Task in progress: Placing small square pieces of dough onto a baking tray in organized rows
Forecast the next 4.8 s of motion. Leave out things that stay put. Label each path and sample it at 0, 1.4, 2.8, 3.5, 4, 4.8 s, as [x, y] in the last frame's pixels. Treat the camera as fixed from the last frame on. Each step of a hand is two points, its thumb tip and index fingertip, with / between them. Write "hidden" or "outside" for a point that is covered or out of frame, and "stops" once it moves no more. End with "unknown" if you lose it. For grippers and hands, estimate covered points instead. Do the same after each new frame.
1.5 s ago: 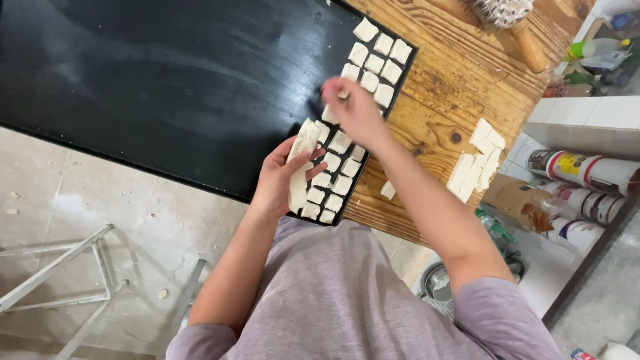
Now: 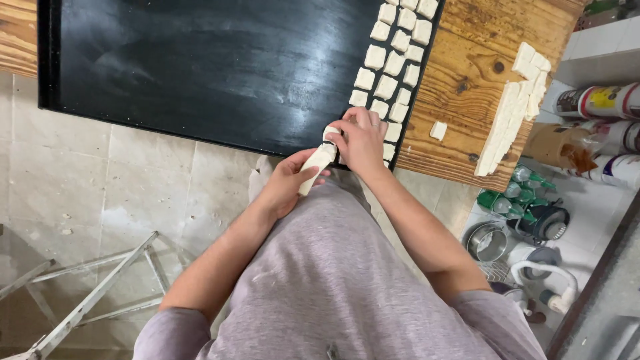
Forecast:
dough strip: [315, 168] [336, 100] hidden hidden hidden hidden
dough strip: [497, 130] [497, 130] [496, 132] [464, 114] [384, 87] [329, 88]
short dough strip: hidden hidden hidden [593, 75] [438, 73] [372, 16]
left hand: [322, 168]/[323, 150] [336, 104]/[327, 97] [498, 159]/[499, 129] [526, 100]/[529, 85] [428, 74]/[410, 48] [340, 49]/[340, 37]
right hand: [326, 134]/[333, 129] [338, 86]/[338, 82] [533, 125]/[541, 112] [588, 70]/[584, 62] [446, 72]/[443, 57] [365, 19]/[368, 0]

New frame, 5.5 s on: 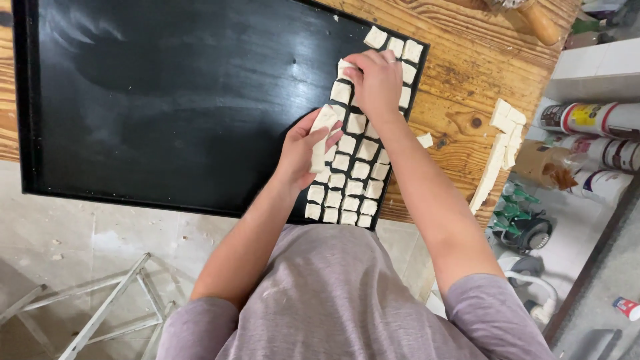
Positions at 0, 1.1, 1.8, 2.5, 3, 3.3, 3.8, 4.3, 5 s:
dough strip: [321, 135] [286, 175] [286, 225] hidden hidden hidden hidden hidden hidden
narrow dough strip: [482, 193] [482, 193] [482, 193] [482, 193] [482, 193] [488, 188] [451, 207] [418, 189] [292, 182]
left hand: [331, 128]/[331, 109] [288, 179]/[288, 160] [286, 228]/[278, 211] [290, 202]/[280, 192] [278, 192]/[280, 188] [316, 194]/[322, 191] [469, 192]/[460, 193] [436, 204]/[436, 205] [288, 189]/[293, 180]
right hand: [345, 68]/[345, 63] [318, 163]/[311, 151] [294, 193]/[295, 191] [297, 175]/[298, 173] [372, 171]/[387, 157] [479, 190]/[508, 193] [479, 197]/[463, 190] [434, 188]/[446, 178] [297, 170]/[301, 151]

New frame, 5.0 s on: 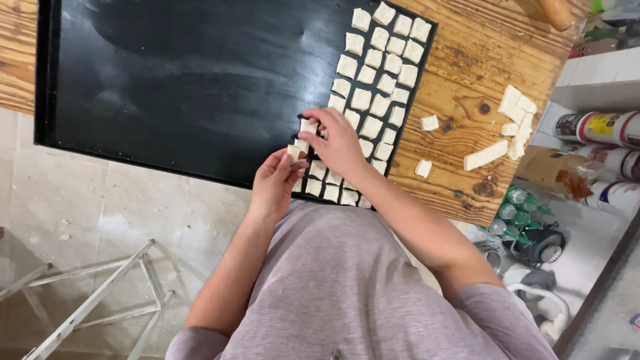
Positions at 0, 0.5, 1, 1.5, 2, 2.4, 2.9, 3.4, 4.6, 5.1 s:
narrow dough strip: [294, 153] [269, 160] [256, 162] [270, 157] [313, 115] hidden hidden hidden hidden hidden
flat dough strip: [486, 155] [486, 155] [486, 155] [486, 155] [486, 155] [486, 155] [495, 156] [447, 176] [300, 113] [308, 88]
left hand: [289, 156]/[295, 149] [276, 157]/[274, 154] [253, 163]/[252, 155] [265, 160]/[263, 150] [312, 119]/[309, 112] [316, 116]/[307, 97] [447, 170]/[448, 159] [450, 182]/[448, 168] [299, 116]/[301, 103] [308, 92]/[300, 87]
right hand: [298, 133]/[303, 114] [362, 39]/[370, 18] [368, 0]/[368, 2] [367, 3]/[384, 1] [403, 97]/[407, 92] [458, 138]/[471, 125] [476, 152]/[509, 151] [453, 164]/[457, 154] [324, 53]/[325, 45] [324, 34]/[328, 17]

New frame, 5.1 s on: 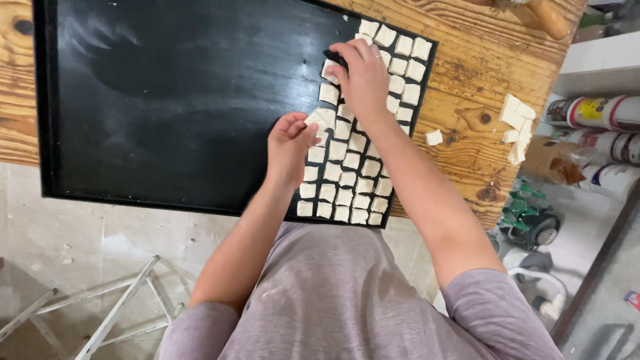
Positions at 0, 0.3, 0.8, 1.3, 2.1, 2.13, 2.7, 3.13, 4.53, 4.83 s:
flat dough strip: [317, 122] [341, 54] hidden hidden hidden hidden hidden hidden hidden hidden
dough square: [434, 138] [434, 138] [434, 138] [380, 57] [347, 27] stops
scored dough slab: [516, 112] [516, 112] [516, 112] [516, 112] [516, 112] [516, 112] [508, 110] [504, 110] [257, 199] [260, 202]
left hand: [316, 124]/[308, 119] [310, 111]/[310, 107] [258, 140]/[264, 141] [277, 148]/[282, 150] [250, 172]/[250, 168] [251, 173]/[253, 170] [339, 185]/[340, 183] [373, 204]/[372, 198] [256, 211]/[250, 198] [254, 212]/[248, 200]
right hand: [328, 65]/[333, 50] [344, 46]/[340, 46] [456, 108]/[482, 101] [376, 66]/[387, 49] unknown

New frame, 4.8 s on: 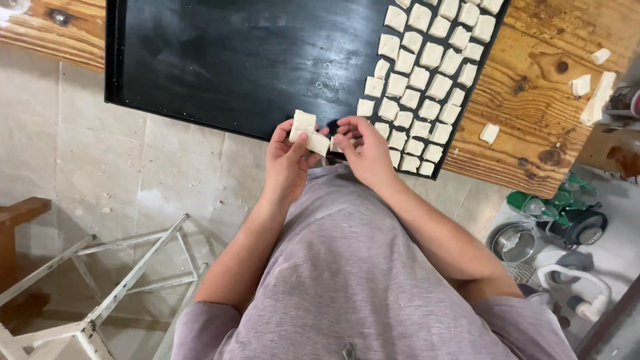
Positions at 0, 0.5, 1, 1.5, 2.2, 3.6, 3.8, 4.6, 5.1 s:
scored dough slab: [307, 133] [314, 125] [321, 137] [346, 86] hidden hidden hidden hidden hidden
ragged dough strip: [598, 98] [598, 98] [598, 98] [598, 98] [600, 95] [393, 110] [371, 96] [314, 89] [323, 112]
left hand: [306, 133]/[300, 121] [313, 134]/[310, 122] [326, 140]/[326, 132] [325, 123]/[315, 106] [320, 109]/[325, 106] [408, 106]/[414, 88] [382, 102]/[378, 76] [326, 85]/[318, 72] [325, 104]/[331, 94]
right hand: [330, 137]/[338, 126] [340, 124]/[348, 115] [338, 109]/[341, 103] [345, 81]/[345, 80] [583, 99]/[625, 100] [452, 91]/[460, 71] [411, 88]/[406, 69] [371, 38]/outside [371, 60]/[376, 43]

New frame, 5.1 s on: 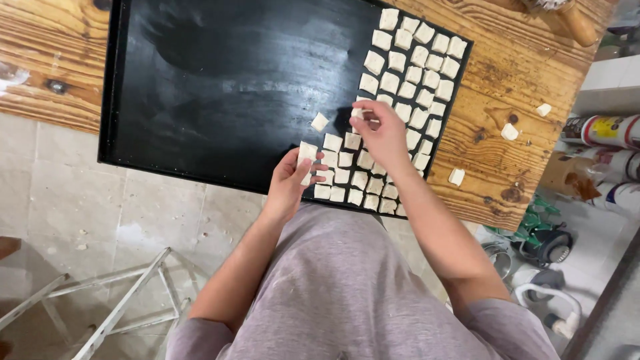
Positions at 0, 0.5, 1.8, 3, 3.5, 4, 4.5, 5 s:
ragged dough strip: [306, 162] [302, 153] [332, 116] hidden hidden hidden hidden hidden
rounded dough piece: [510, 131] [510, 131] [510, 131] hidden [428, 60] [367, 28] stops
small dough scrap: [544, 110] [544, 110] [544, 110] [544, 110] [544, 110] [544, 110] [537, 112] [386, 13]
left hand: [308, 160]/[313, 149] [305, 157]/[309, 146] [327, 126]/[327, 114] [280, 140]/[282, 134] [320, 137]/[324, 133] [277, 158]/[279, 153] [190, 179]/[194, 175] [187, 201]/[188, 196]
right hand: [348, 122]/[351, 108] [334, 123]/[342, 112] [338, 95]/[339, 87] [489, 99]/[504, 90] [418, 65]/[423, 57] [403, 15]/[406, 10] [530, 103]/[538, 102] [389, 10]/[388, 6]

